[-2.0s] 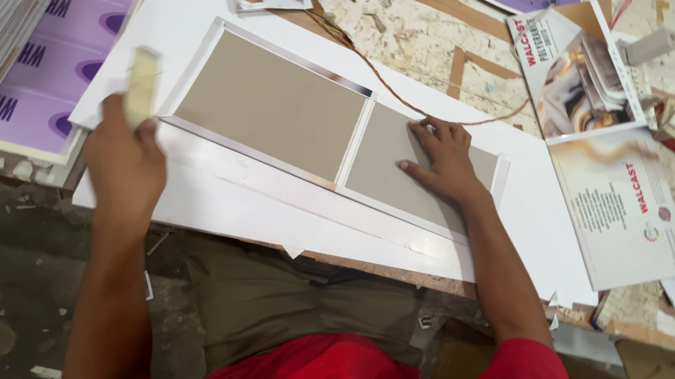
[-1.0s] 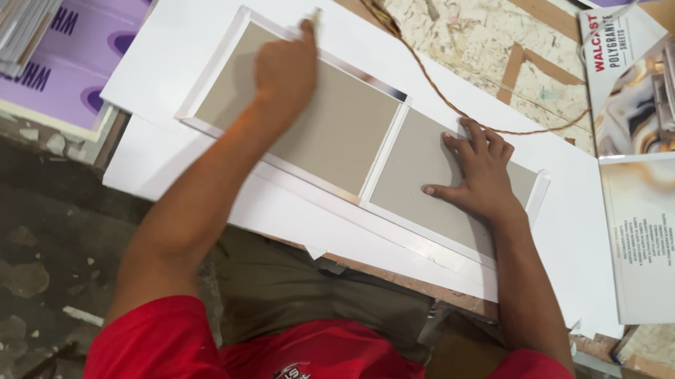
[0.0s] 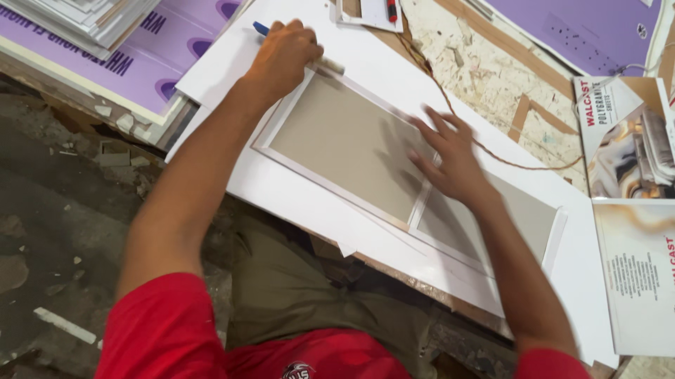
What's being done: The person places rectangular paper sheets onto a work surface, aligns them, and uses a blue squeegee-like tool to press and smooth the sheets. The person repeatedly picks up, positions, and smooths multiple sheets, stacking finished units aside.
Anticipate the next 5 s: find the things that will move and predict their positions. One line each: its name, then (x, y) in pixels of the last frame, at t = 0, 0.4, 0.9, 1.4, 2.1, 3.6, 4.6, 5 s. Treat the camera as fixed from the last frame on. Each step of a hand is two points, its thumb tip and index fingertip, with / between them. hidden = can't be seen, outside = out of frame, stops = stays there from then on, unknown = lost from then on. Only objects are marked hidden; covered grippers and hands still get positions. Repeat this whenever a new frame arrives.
grey two-panel cover board with white edges: (413, 179) (412, 168) (416, 168) (407, 162) (386, 145) (391, 151) (382, 138) (368, 131)
blue and cream squeegee tool: (298, 49) (288, 55) (234, 125) (229, 150) (222, 97) (355, 205) (385, 78) (351, 65)
left hand: (295, 56)/(319, 57) (296, 64)/(314, 60) (243, 132)/(262, 134) (238, 156)/(254, 148) (234, 86)/(236, 72) (367, 201)/(367, 188) (383, 83)/(384, 67) (352, 76)/(346, 61)
right hand: (412, 157)/(412, 121) (352, 103)/(355, 75) (345, 103)/(354, 73) (338, 85)/(357, 55) (381, 144)/(393, 109) (462, 166)/(486, 152) (528, 204)/(541, 226) (535, 196)/(541, 200)

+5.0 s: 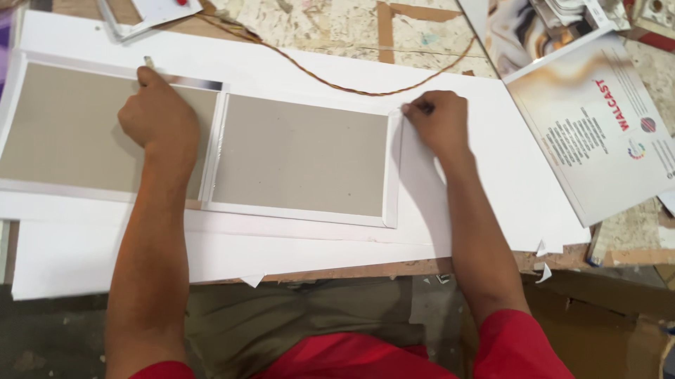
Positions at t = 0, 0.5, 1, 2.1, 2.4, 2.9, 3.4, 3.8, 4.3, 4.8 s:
grey two-panel cover board with white edges: (206, 142) (214, 152) (212, 146) (202, 148) (203, 143) (225, 134) (208, 157) (208, 150) stops
blue and cream squeegee tool: (153, 86) (322, 120) (378, 134) (349, 126) (356, 132) (388, 152) (381, 112) (386, 107) (386, 110) (378, 92)
left hand: (163, 96)/(145, 85) (327, 116)/(320, 115) (377, 139)/(375, 127) (352, 125)/(348, 118) (375, 133)/(379, 127) (402, 155)/(424, 153) (397, 123)/(401, 123) (400, 117)/(422, 102) (394, 123)/(414, 101) (389, 100)/(409, 79)
right hand: (405, 104)/(415, 103) (411, 114)/(417, 114) (402, 115)/(411, 116) (402, 124)/(416, 120) (403, 125)/(422, 121) (414, 119)/(415, 111) (416, 99)/(412, 104) (413, 146)/(420, 87) (411, 146)/(423, 78) (406, 140)/(416, 80)

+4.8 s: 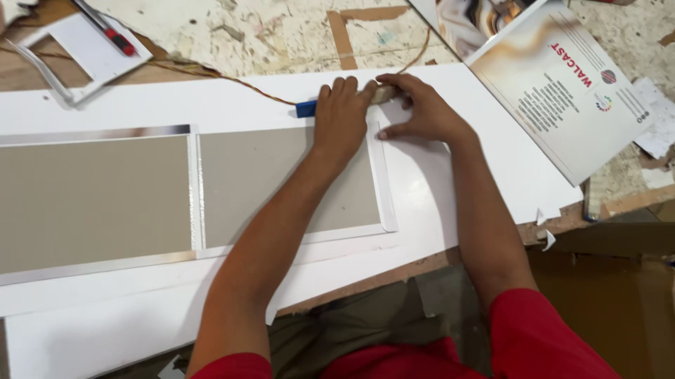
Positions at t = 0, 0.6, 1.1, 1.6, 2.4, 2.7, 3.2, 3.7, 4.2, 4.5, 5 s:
grey two-panel cover board with white edges: (190, 194) (193, 196) (197, 200) (198, 194) (197, 192) (192, 190) (203, 202) (213, 193) (202, 203) (199, 199) (193, 195)
blue and cream squeegee tool: (344, 101) (336, 132) (354, 161) (362, 229) (305, 224) (207, 248) (379, 220) (282, 256) (207, 269) (124, 284) (8, 332)
left hand: (356, 107)/(372, 82) (354, 132)/(364, 116) (370, 163)/(378, 160) (385, 240)/(388, 237) (307, 239)/(287, 207) (216, 257)/(187, 235) (381, 225)/(373, 203) (290, 256)/(270, 237) (212, 263)/(190, 244) (131, 278)/(100, 265) (1, 317)/outside
right hand: (383, 143)/(379, 82) (379, 112)/(381, 82) (364, 116)/(379, 90) (364, 114)/(379, 91) (360, 108)/(352, 91) (359, 107)/(353, 88) (364, 109)/(355, 92) (334, 126)/(328, 98) (242, 209)/(227, 171) stops

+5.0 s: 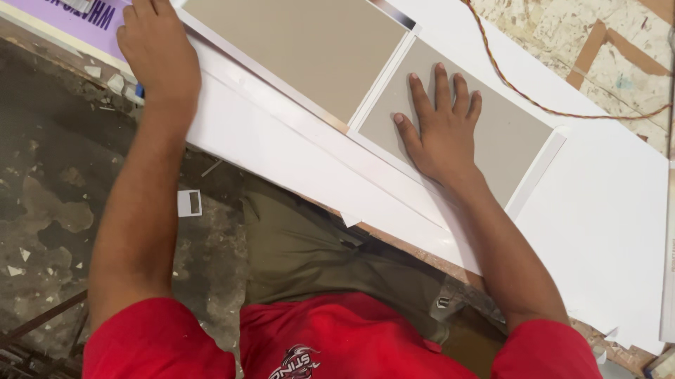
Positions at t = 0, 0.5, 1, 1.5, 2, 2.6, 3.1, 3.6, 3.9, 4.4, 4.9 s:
grey two-panel cover board with white edges: (371, 76) (390, 91) (393, 93) (391, 98) (393, 101) (391, 100) (399, 104) (395, 103) (397, 103) (397, 101) (404, 95)
blue and cream squeegee tool: (156, 53) (191, 44) (355, 166) outside (380, 42) outside (191, 69) outside outside (329, 13) (534, 112)
left hand: (161, 38)/(158, 15) (190, 57)/(179, 35) (369, 169)/(376, 144) outside (401, 40)/(408, 35) outside (208, 76)/(230, 65) outside outside outside (523, 106)/(530, 100)
right hand: (398, 120)/(415, 80) (419, 136)/(431, 97) (418, 134)/(433, 95) (419, 137)/(433, 97) (418, 141)/(440, 96) (419, 136)/(441, 94) (421, 137)/(446, 95) (421, 142)/(443, 97) (422, 143)/(447, 100) (418, 142)/(451, 98) (424, 150)/(446, 148)

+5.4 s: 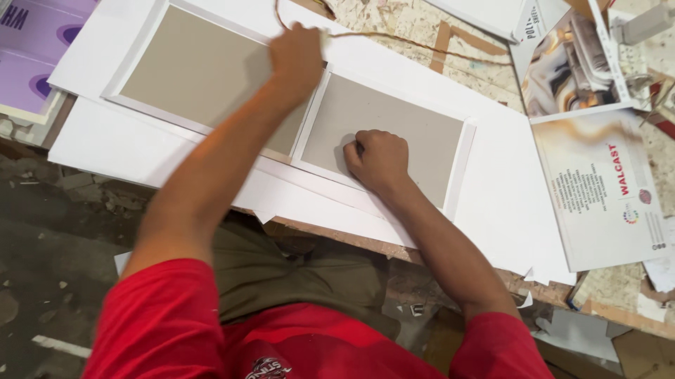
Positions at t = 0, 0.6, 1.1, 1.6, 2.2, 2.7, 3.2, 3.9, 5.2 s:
grey two-panel cover board with white edges: (297, 114) (303, 125) (341, 108) (350, 115) (330, 82) (23, 7) outside outside outside
blue and cream squeegee tool: (301, 53) (103, 72) (99, 73) (120, 100) stops
left hand: (309, 48)/(309, 42) (110, 70)/(71, 40) (106, 45)/(97, 54) (272, 109)/(286, 119) (219, 98)/(229, 77) outside outside/(57, 28) outside outside
right hand: (350, 145)/(361, 153) (367, 157)/(402, 109) (430, 150)/(438, 142) (439, 147)/(438, 138) (446, 145)/(446, 128) (468, 135)/(465, 128) (465, 137)/(464, 129) (455, 152)/(456, 141) (446, 157)/(451, 147)

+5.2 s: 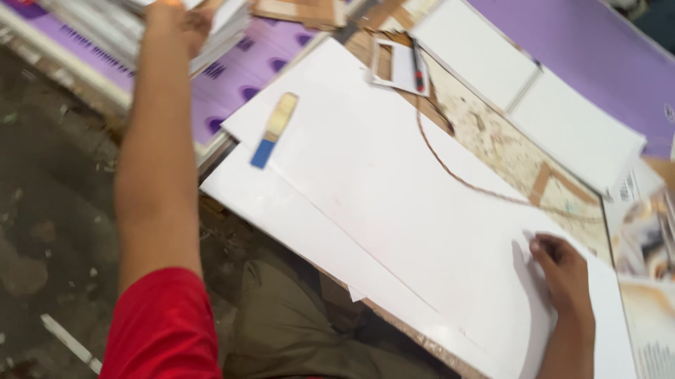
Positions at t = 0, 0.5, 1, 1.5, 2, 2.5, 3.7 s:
left hand: outside/(196, 2) (366, 78)/(356, 88) (415, 140)/(408, 139) (416, 141)/(410, 140) (419, 142)/(414, 140) (417, 141)/(412, 139) (413, 140)/(409, 137)
right hand: (531, 251)/(534, 244) (542, 231)/(546, 232) (536, 230)/(541, 231) stops

